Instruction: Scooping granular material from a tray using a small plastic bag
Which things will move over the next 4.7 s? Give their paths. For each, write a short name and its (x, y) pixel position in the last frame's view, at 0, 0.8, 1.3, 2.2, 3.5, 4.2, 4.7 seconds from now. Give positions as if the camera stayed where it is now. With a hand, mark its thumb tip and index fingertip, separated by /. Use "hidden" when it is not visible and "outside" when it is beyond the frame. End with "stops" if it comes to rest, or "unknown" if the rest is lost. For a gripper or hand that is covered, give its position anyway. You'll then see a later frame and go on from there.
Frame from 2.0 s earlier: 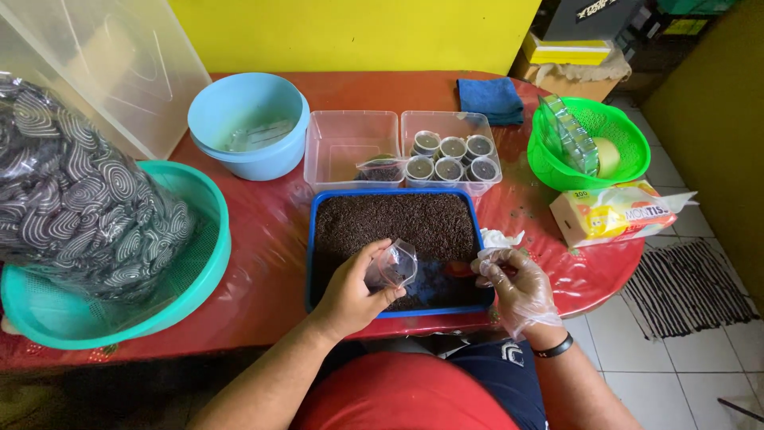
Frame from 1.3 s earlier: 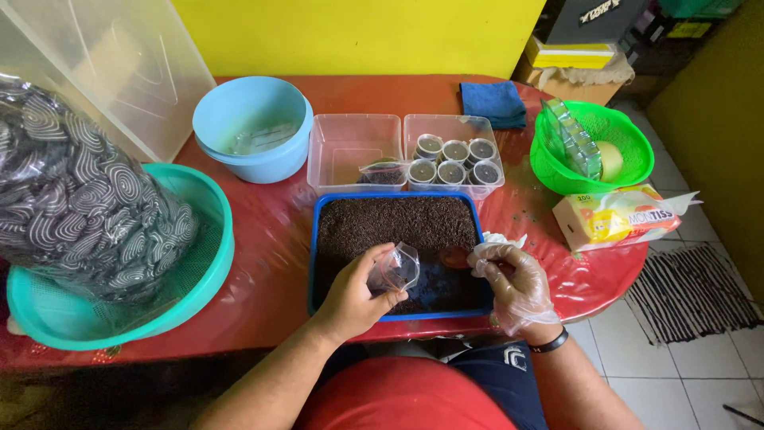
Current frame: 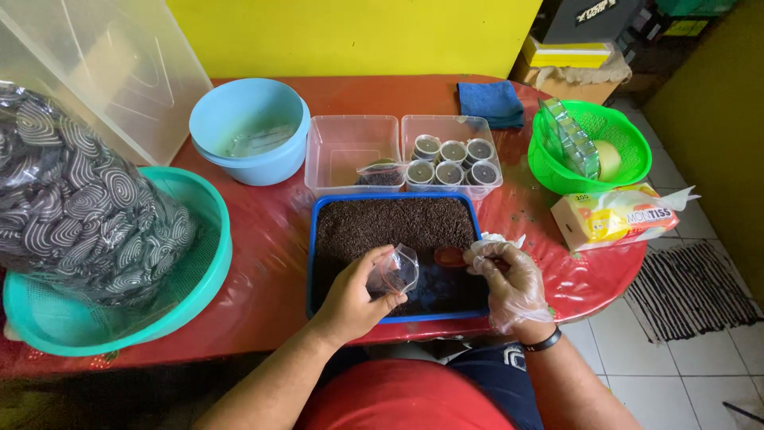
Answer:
red plastic spoon: (468, 259) (453, 268) (436, 264) (429, 266) (444, 246) (442, 245) (449, 242)
left hand: (408, 295)/(391, 249) (407, 293)/(390, 244) (388, 270)/(387, 267) (395, 275)/(389, 252) (391, 281)/(381, 243) (388, 289)/(380, 241) (391, 286)/(378, 237)
right hand: (478, 256)/(477, 250) (456, 261)/(454, 247) (419, 267)/(421, 223) (410, 275)/(405, 255) (435, 237)/(434, 239) (427, 237)/(428, 237) (450, 233)/(444, 238)

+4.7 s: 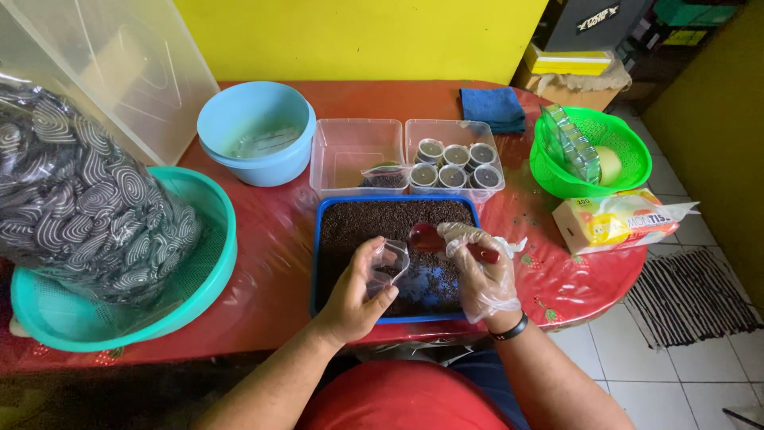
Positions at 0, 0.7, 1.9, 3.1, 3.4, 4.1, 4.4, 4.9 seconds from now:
red plastic spoon: (451, 245) (443, 253) (439, 254) (451, 249) (438, 262) (449, 261) (449, 258) (451, 254)
right hand: (453, 236)/(446, 241) (438, 249)/(439, 250) (428, 245)/(429, 246) (447, 243)/(447, 247) (446, 262)/(437, 269) (437, 255)/(437, 254) (440, 255)/(440, 253) (458, 264)/(444, 261)

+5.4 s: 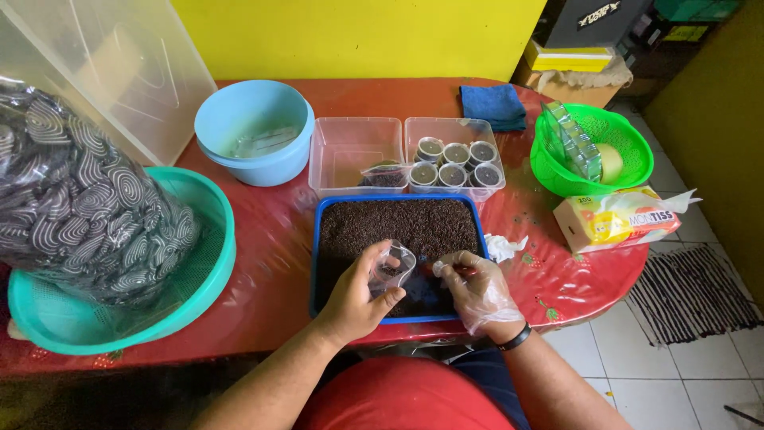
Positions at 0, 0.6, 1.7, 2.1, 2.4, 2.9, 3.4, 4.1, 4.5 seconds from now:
red plastic spoon: (449, 269) (462, 258) (453, 268) (453, 261) (451, 264) (451, 265) (451, 267) (457, 258) (453, 266)
right hand: (442, 267)/(438, 266) (452, 252)/(449, 254) (446, 273)/(443, 270) (450, 264)/(447, 265) (448, 268)/(443, 263) (448, 271)/(441, 268) (446, 273)/(442, 265) (456, 265)/(448, 262) (446, 274)/(443, 270)

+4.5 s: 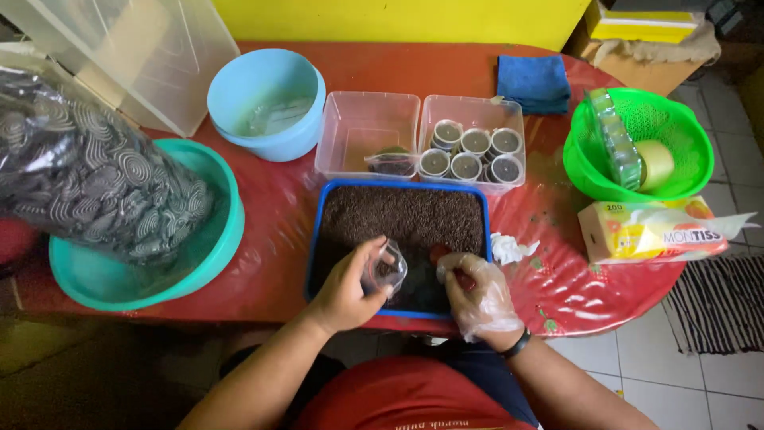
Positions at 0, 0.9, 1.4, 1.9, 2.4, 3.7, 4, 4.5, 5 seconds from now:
red plastic spoon: (452, 265) (449, 275) (448, 274) (420, 290) (430, 271) (422, 282) (421, 282) (456, 247) (450, 247)
left hand: (389, 287)/(384, 238) (383, 266)/(382, 238) (372, 270)/(371, 240) (377, 280)/(371, 239) (377, 280)/(371, 237) (385, 285)/(377, 237) stops
right hand: (444, 273)/(441, 268) (448, 279)/(445, 276) (445, 278)/(443, 276) (418, 289)/(412, 289) (432, 262)/(430, 257) (419, 278)/(413, 275) (418, 276)/(411, 271) (468, 237)/(458, 234) (468, 240)/(463, 237)

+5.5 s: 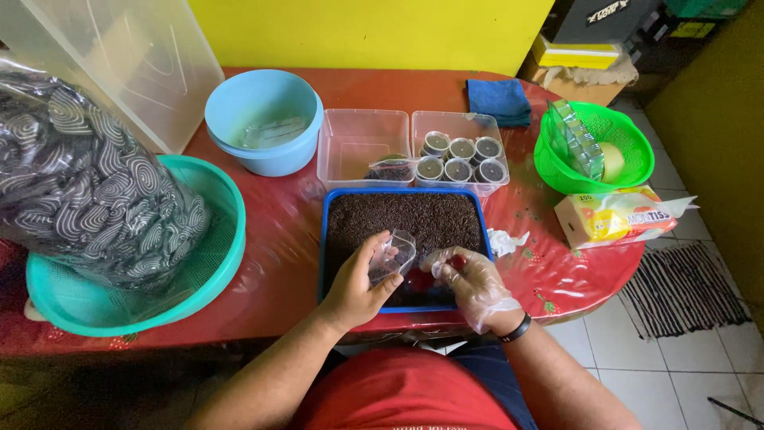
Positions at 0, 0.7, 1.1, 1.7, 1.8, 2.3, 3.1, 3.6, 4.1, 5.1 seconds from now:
red plastic spoon: (437, 271) (444, 260) (459, 232) (445, 260) (441, 266) (434, 274) (457, 230) (453, 244) (440, 260) (433, 264)
right hand: (435, 264)/(427, 262) (443, 246)/(439, 242) (475, 216)/(462, 220) (452, 248)/(444, 247) (444, 254)/(438, 253) (432, 262)/(428, 262) (480, 217)/(462, 220) (464, 230)/(452, 233) (449, 242)/(441, 243) (420, 262)/(418, 255)

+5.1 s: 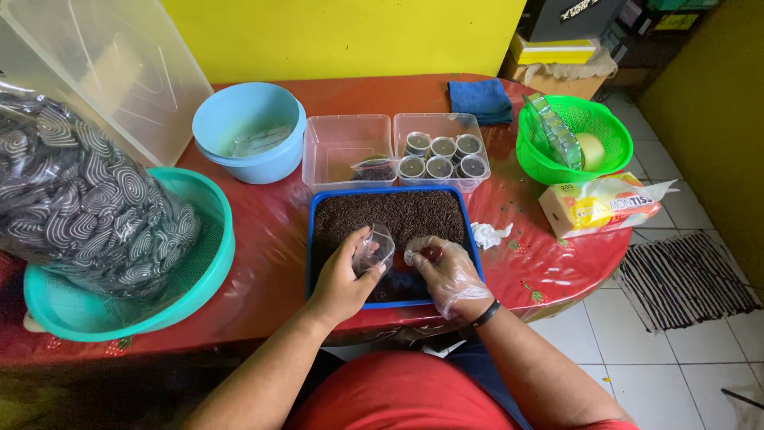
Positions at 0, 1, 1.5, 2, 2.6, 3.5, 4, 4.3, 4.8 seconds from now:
red plastic spoon: (417, 258) (418, 252) (428, 242) (432, 243) (406, 249) (448, 248) (447, 237) (421, 231) (440, 248)
left hand: (381, 267)/(368, 230) (372, 262)/(371, 250) stops
right hand: (404, 257)/(402, 250) (412, 248)/(410, 246) (432, 236)/(430, 235) (432, 234)/(434, 235) (416, 257)/(406, 255) (451, 240)/(449, 243) (445, 229)/(448, 222) (427, 235)/(426, 227) (440, 230)/(441, 232)

